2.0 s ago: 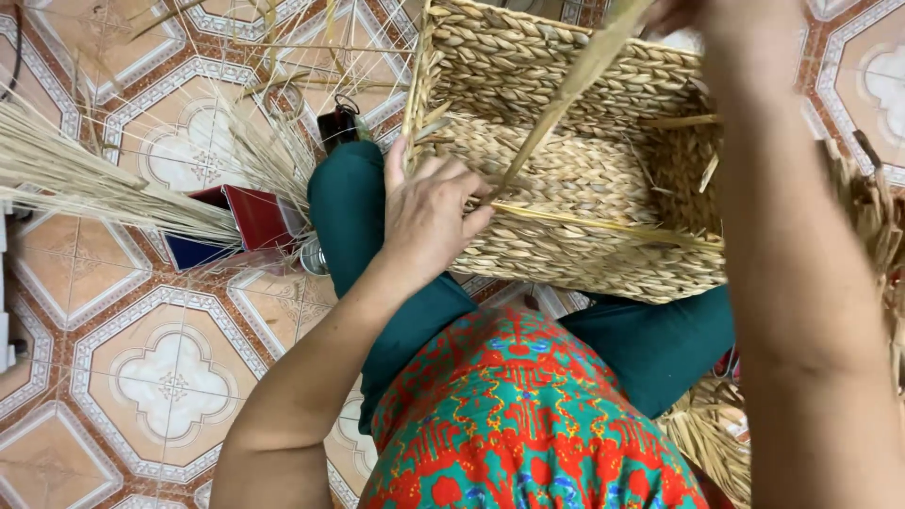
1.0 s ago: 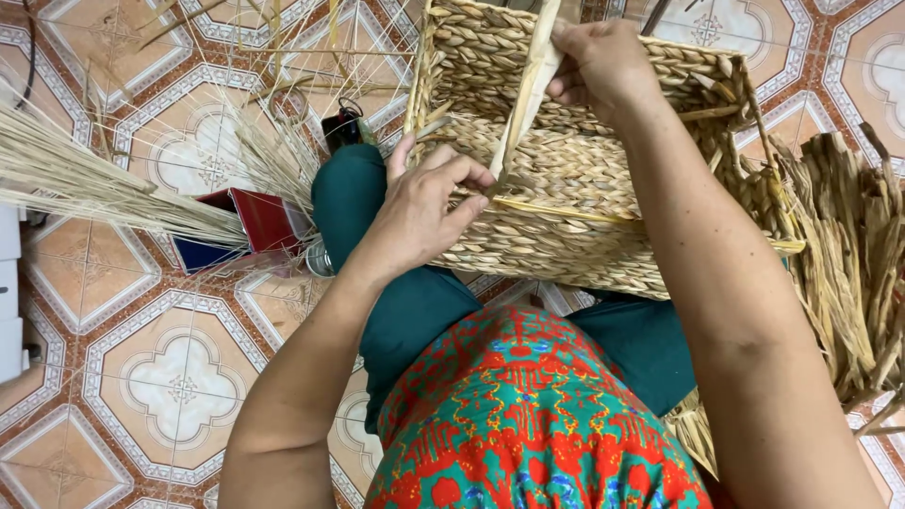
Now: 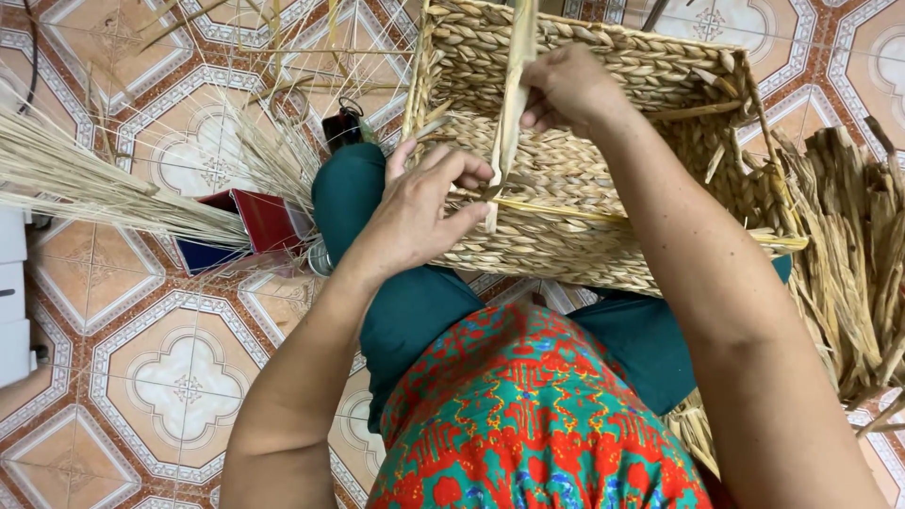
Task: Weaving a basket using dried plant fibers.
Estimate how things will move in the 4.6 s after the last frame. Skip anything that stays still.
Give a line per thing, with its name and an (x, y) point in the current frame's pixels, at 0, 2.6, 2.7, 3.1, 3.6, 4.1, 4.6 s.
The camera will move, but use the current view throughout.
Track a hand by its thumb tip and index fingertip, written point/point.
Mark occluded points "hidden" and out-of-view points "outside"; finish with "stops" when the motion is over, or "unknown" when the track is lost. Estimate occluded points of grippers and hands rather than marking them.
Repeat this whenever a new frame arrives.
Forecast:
flat dried fiber strip: (516, 85) hidden hidden (568, 92) (514, 103) (494, 135) (570, 311)
left hand: (483, 210)/(482, 183) (504, 213)/(492, 196) (505, 212)/(494, 196) (497, 212)/(486, 193) (491, 205)/(483, 191) (485, 195)/(478, 197) (482, 190)/(477, 197)

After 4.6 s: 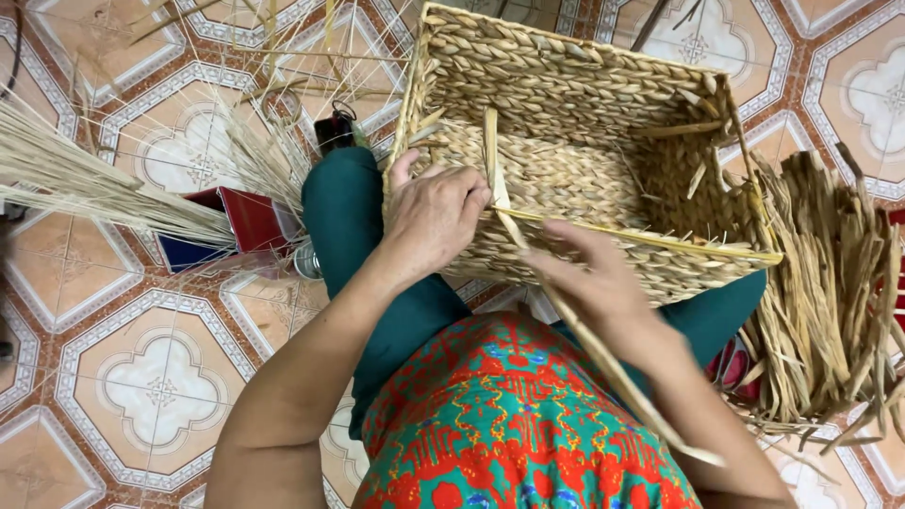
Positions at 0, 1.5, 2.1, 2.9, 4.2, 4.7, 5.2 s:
flat dried fiber strip: (568, 314) (575, 84) (576, 94) (519, 113) (670, 309) (652, 246) (635, 187)
left hand: (485, 192)/(479, 199) (505, 194)/(490, 199) (498, 214)/(490, 194) (500, 200)/(489, 198) (492, 215)/(502, 208) (510, 216)/(504, 202) (523, 226)/(518, 201)
right hand: (560, 296)/(534, 261) outside (634, 16)/(604, 46) (540, 145)/(539, 153) (868, 391)/(830, 354) unknown

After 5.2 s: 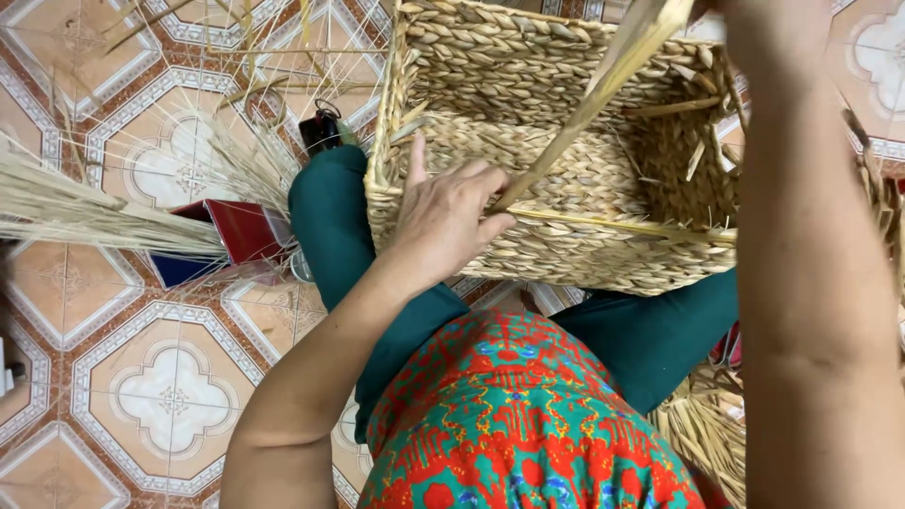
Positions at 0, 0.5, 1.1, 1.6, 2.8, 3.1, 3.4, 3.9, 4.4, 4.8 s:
flat dried fiber strip: (621, 172) (602, 115) (523, 110) (515, 150) (540, 377) (594, 276) (559, 79) (599, 94) (578, 99) (521, 119)
left hand: (510, 219)/(503, 194) (507, 218)/(505, 198) (495, 202)/(485, 196) (493, 192)/(484, 193) (492, 207)/(504, 200) (486, 211)/(511, 206) (513, 214)/(499, 215) (507, 218)/(495, 205) (505, 215)/(495, 188) (507, 199)/(492, 199)

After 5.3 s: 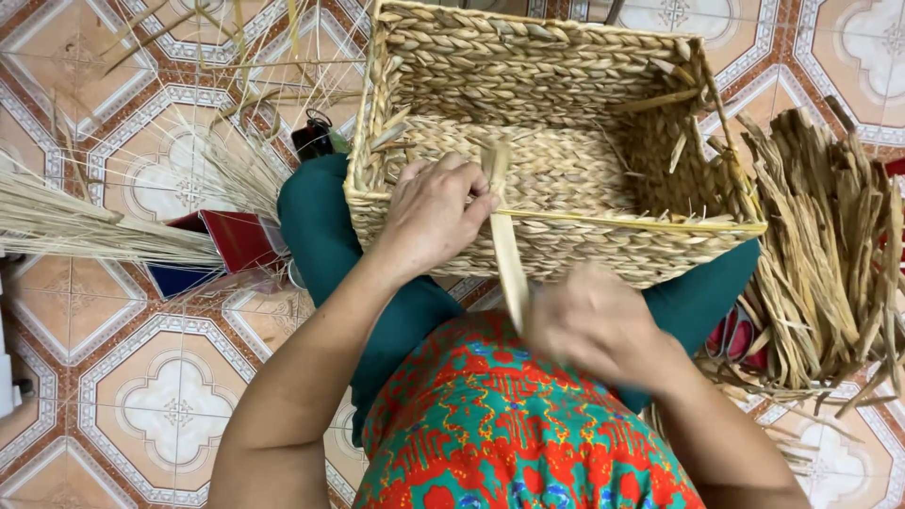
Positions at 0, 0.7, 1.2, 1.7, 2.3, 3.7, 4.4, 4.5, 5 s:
flat dried fiber strip: (505, 243) (626, 274) (615, 114) (584, 91) (599, 100) (521, 234) (619, 312) (611, 326) (601, 100)
left hand: (495, 202)/(478, 198) (490, 202)/(486, 193) (505, 210)/(500, 202) (523, 208)/(515, 190) (522, 219)/(514, 194) (504, 190)/(489, 192) (505, 210)/(507, 201) (505, 214)/(513, 204) (519, 215)/(512, 210)
right hand: (551, 335)/(556, 329) (703, 298)/(675, 283) outside/(733, 10) outside/(697, 14) (647, 36)/(613, 75) (522, 353)/(520, 352) (653, 347)/(639, 321) (640, 367)/(624, 346) outside/(660, 26)

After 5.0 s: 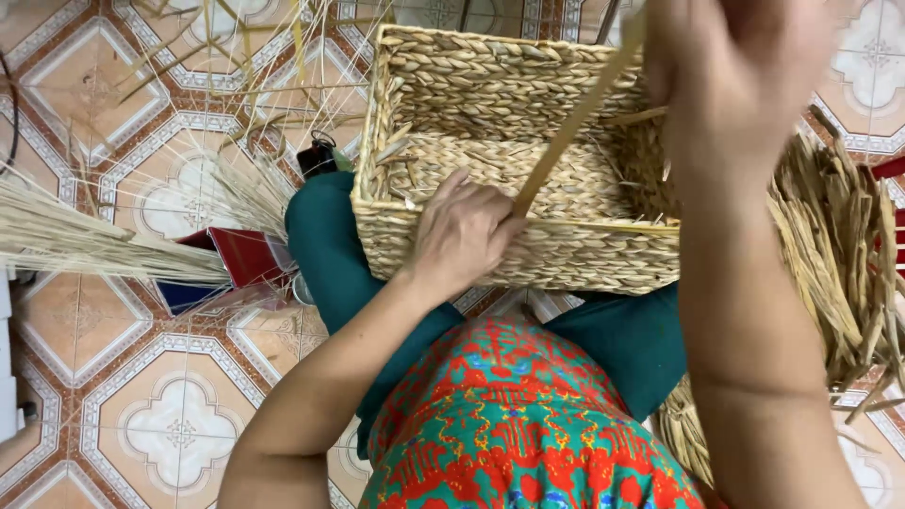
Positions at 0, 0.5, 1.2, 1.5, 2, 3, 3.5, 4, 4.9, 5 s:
flat dried fiber strip: (587, 106) (571, 106) (557, 106) (543, 118) (540, 168) (633, 272) (593, 118) (592, 115) (557, 132) (548, 162)
left hand: (517, 221)/(510, 216) (520, 225)/(504, 210) (513, 228)/(502, 196) (517, 219)/(501, 201) (525, 207)/(510, 207) (514, 228)/(523, 212) (543, 220)/(527, 215) (547, 225)/(534, 208) (524, 226)/(517, 200) (529, 213)/(518, 205)

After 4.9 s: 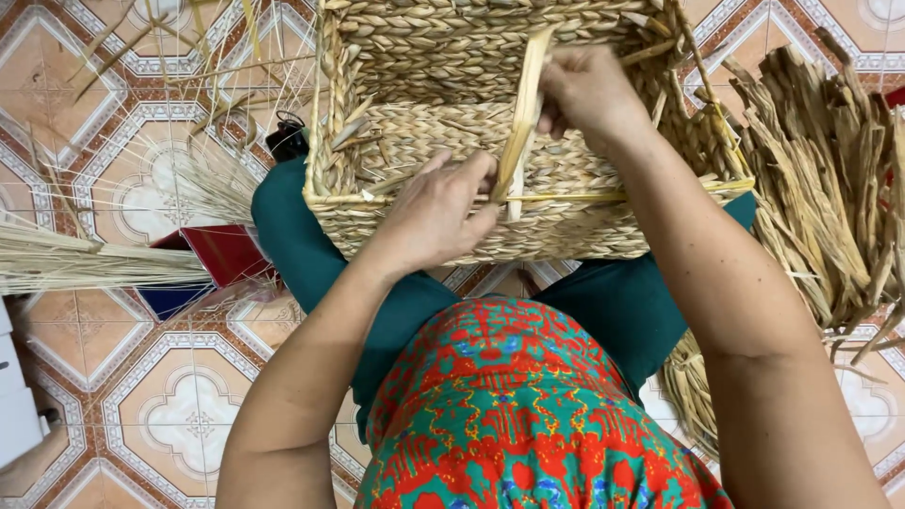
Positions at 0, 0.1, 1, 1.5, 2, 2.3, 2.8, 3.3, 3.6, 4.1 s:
flat dried fiber strip: (526, 99) (518, 134) (589, 293) (623, 262) (578, 103) (542, 79) (556, 92) (548, 99) (529, 131) (535, 150)
left hand: (494, 208)/(485, 181) (499, 195)/(487, 187) (499, 181)/(482, 191) (498, 214)/(496, 198) (517, 216)/(511, 199) (510, 205)/(498, 188) (513, 214)/(502, 183) (507, 216)/(497, 185) (513, 198)/(502, 186) (522, 191)/(505, 188)
right hand: (536, 66)/(527, 91) (525, 107)/(523, 120) (550, 270)/(539, 232) (664, 270)/(665, 264) (618, 56)/(613, 63) outside (580, 39)/(560, 72) (570, 49)/(554, 77) (540, 86)/(528, 109) (533, 241)/(532, 223)

